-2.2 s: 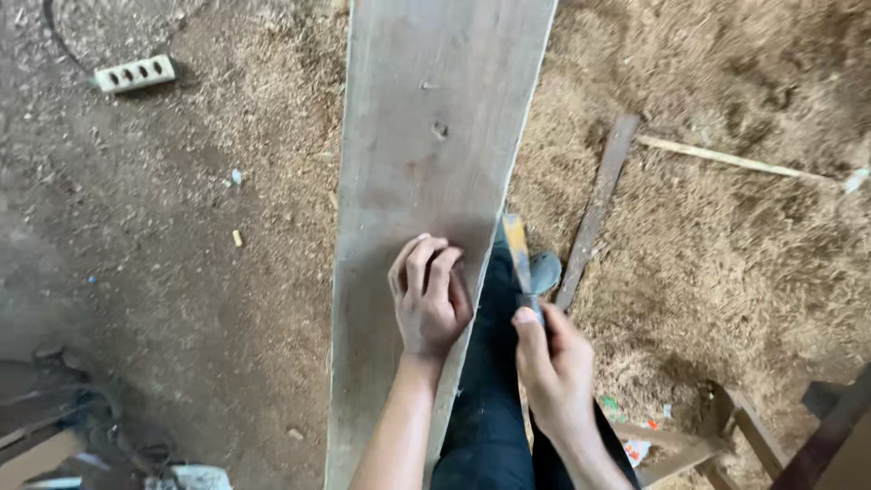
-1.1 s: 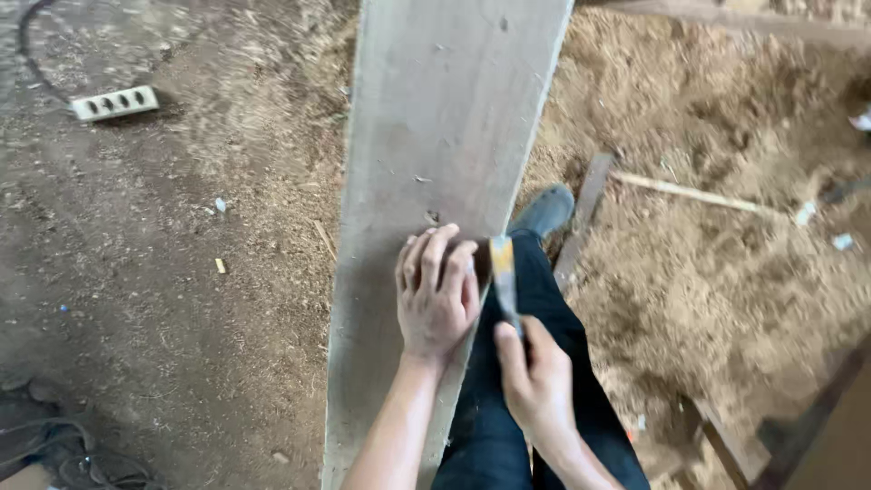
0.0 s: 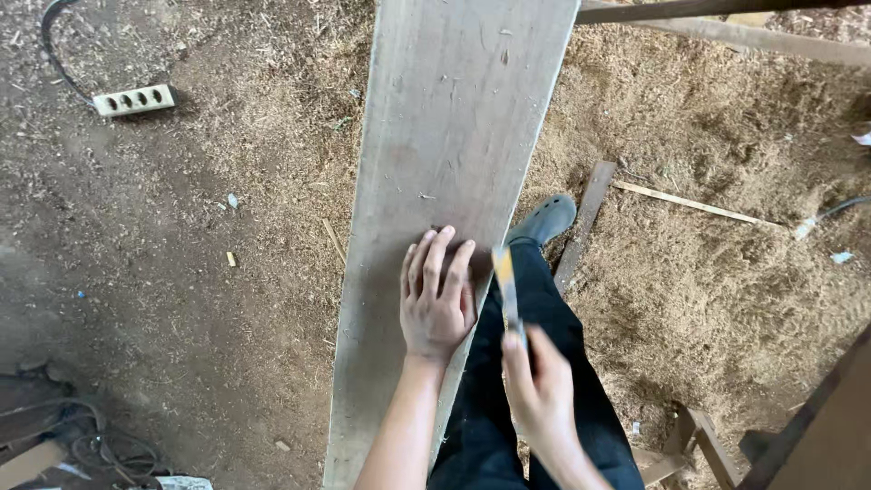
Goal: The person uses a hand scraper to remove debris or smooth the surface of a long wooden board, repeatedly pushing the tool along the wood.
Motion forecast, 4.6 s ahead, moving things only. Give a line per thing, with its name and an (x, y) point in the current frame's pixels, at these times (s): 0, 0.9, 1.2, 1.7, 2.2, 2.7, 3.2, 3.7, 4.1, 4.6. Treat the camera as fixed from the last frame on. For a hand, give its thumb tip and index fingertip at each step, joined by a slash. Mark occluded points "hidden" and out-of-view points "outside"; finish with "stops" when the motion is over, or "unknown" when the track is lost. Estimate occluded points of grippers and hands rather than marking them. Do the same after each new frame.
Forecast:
rusty hand scraper with dark handle: (512, 316) (493, 319) (493, 314) (506, 344) (505, 301) (505, 334) (498, 317) (510, 331) (502, 339) (496, 306)
right hand: (507, 324)/(502, 334) (491, 350)/(490, 349) (492, 348)/(491, 360) (491, 354)/(490, 360) (500, 326)/(496, 342) (492, 352)/(488, 365) (487, 335)/(486, 341) (497, 346)/(493, 359) (485, 340)/(487, 357) (492, 332)/(493, 346)

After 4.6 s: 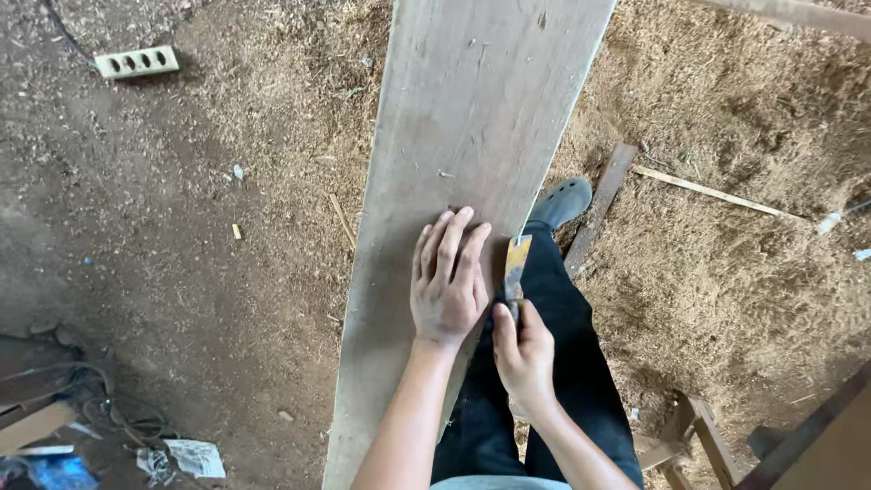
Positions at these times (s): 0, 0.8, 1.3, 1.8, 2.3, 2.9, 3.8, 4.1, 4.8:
rusty hand scraper with dark handle: (512, 295) (509, 294) (525, 330) (541, 321) (574, 288) (570, 302) (530, 246) (535, 254) (602, 294)
right hand: (507, 322)/(506, 336) (508, 317)/(507, 340) (518, 322)/(512, 337) (531, 324)/(518, 351) (578, 309)/(554, 339) (566, 313)/(546, 345) (521, 275)/(525, 302) (526, 276)/(528, 291) (600, 338)/(604, 303)

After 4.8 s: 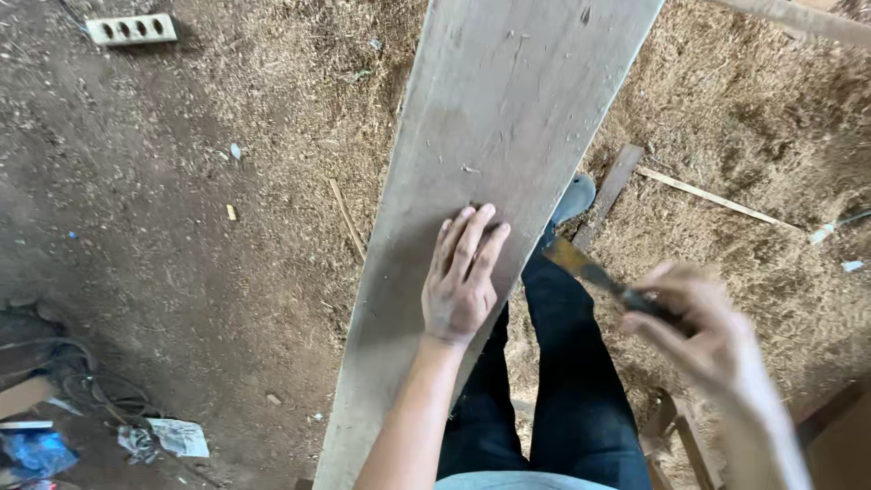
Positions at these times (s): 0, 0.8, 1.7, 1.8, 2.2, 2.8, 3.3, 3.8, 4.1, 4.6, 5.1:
rusty hand scraper with dark handle: (619, 290) (574, 264) (583, 216) (537, 265) (556, 251) (534, 283) (614, 221) (551, 261) (591, 233) (629, 217) (603, 199)
right hand: (615, 334)/(620, 299) (617, 272)/(593, 251) (603, 222)/(602, 208) (561, 259)/(565, 244) (576, 256)/(572, 241) (562, 277)/(567, 263) (621, 222)/(627, 201) (598, 195)/(602, 197) (679, 130)/(656, 171) (712, 125)/(703, 161) (683, 97)/(677, 137)

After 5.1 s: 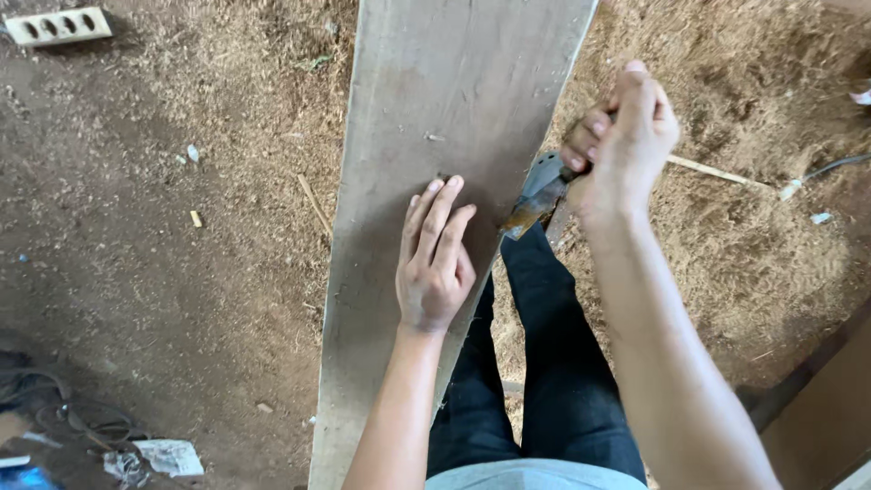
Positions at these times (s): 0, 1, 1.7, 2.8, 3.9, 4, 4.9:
rusty hand scraper with dark handle: (561, 181) (559, 226) (572, 215) (531, 325) (571, 287) (584, 279) (492, 300)
left hand: (448, 233)/(467, 206) (452, 228)/(462, 207) (467, 230)/(473, 212) (453, 235)/(460, 215) (495, 230)/(495, 223) (519, 259)/(510, 254) (453, 236)/(454, 226)
right hand: (626, 71)/(624, 111) (623, 176)/(596, 198) (578, 224)/(559, 208) (538, 368)/(541, 326) (557, 310)/(560, 299) (568, 307)/(570, 297) (483, 320)/(487, 309)

